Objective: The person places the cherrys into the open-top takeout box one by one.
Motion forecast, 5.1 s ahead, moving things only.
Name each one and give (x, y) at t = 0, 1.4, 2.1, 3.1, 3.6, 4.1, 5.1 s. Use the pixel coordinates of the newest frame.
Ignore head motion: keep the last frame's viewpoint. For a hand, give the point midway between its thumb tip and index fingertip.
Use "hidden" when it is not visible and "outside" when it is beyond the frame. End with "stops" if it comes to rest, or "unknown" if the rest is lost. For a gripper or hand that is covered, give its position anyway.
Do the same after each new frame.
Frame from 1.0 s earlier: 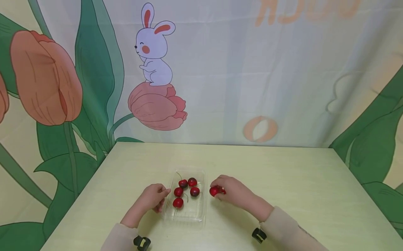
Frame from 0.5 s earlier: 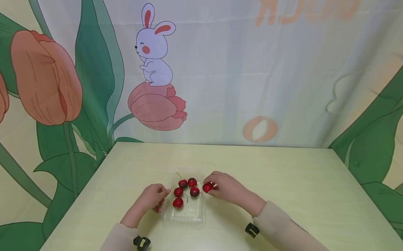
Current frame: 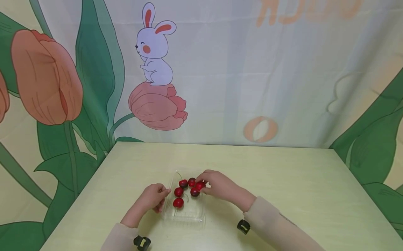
red cherry: (200, 186) (188, 188) stops
right hand: (199, 182) (187, 184) stops

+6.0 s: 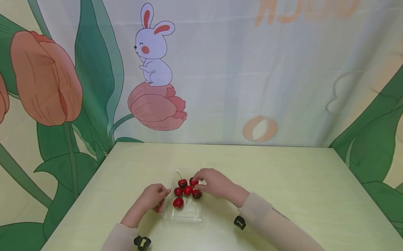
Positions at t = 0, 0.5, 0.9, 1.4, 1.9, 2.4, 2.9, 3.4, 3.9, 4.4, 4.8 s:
right hand: (196, 180) (207, 179) (216, 181) (221, 186) (224, 189) (225, 189) (224, 189) (225, 189) (225, 188) (226, 185) (225, 183)

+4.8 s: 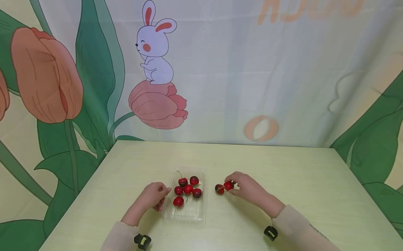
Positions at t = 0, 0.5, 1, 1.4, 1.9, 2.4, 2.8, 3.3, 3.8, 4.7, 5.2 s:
red cherry: (229, 185) (223, 184) (214, 184) (208, 186) (203, 187) (197, 189) (191, 192) (189, 196) stops
right hand: (226, 183) (221, 181) (213, 182) (207, 182) (201, 184) (195, 187) (191, 189) (189, 192) stops

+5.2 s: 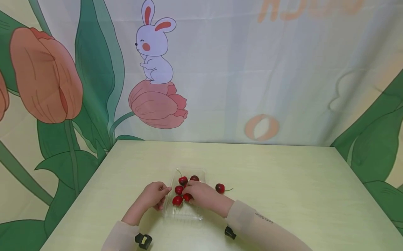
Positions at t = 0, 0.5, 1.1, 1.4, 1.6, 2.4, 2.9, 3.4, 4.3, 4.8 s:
right hand: (187, 193) (187, 193) (187, 193) (187, 193) (188, 193) (189, 193) (193, 188) (206, 181) (218, 184) (218, 184)

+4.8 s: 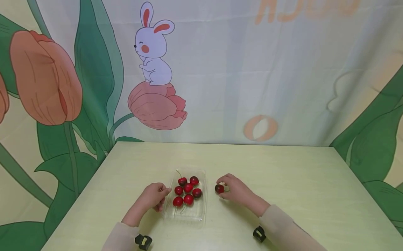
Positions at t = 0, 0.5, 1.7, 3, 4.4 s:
dark red cherry: (219, 188) (219, 188) (220, 187) (212, 183) (196, 187)
right hand: (218, 185) (217, 185) (218, 185) (211, 179) (195, 184)

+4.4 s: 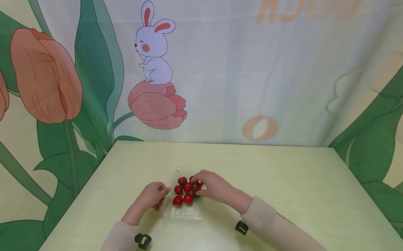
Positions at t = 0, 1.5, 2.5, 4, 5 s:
dark red cherry: (196, 186) (185, 202) (185, 207) (185, 209) (186, 210)
right hand: (195, 183) (185, 199) (185, 203) (186, 205) (194, 195)

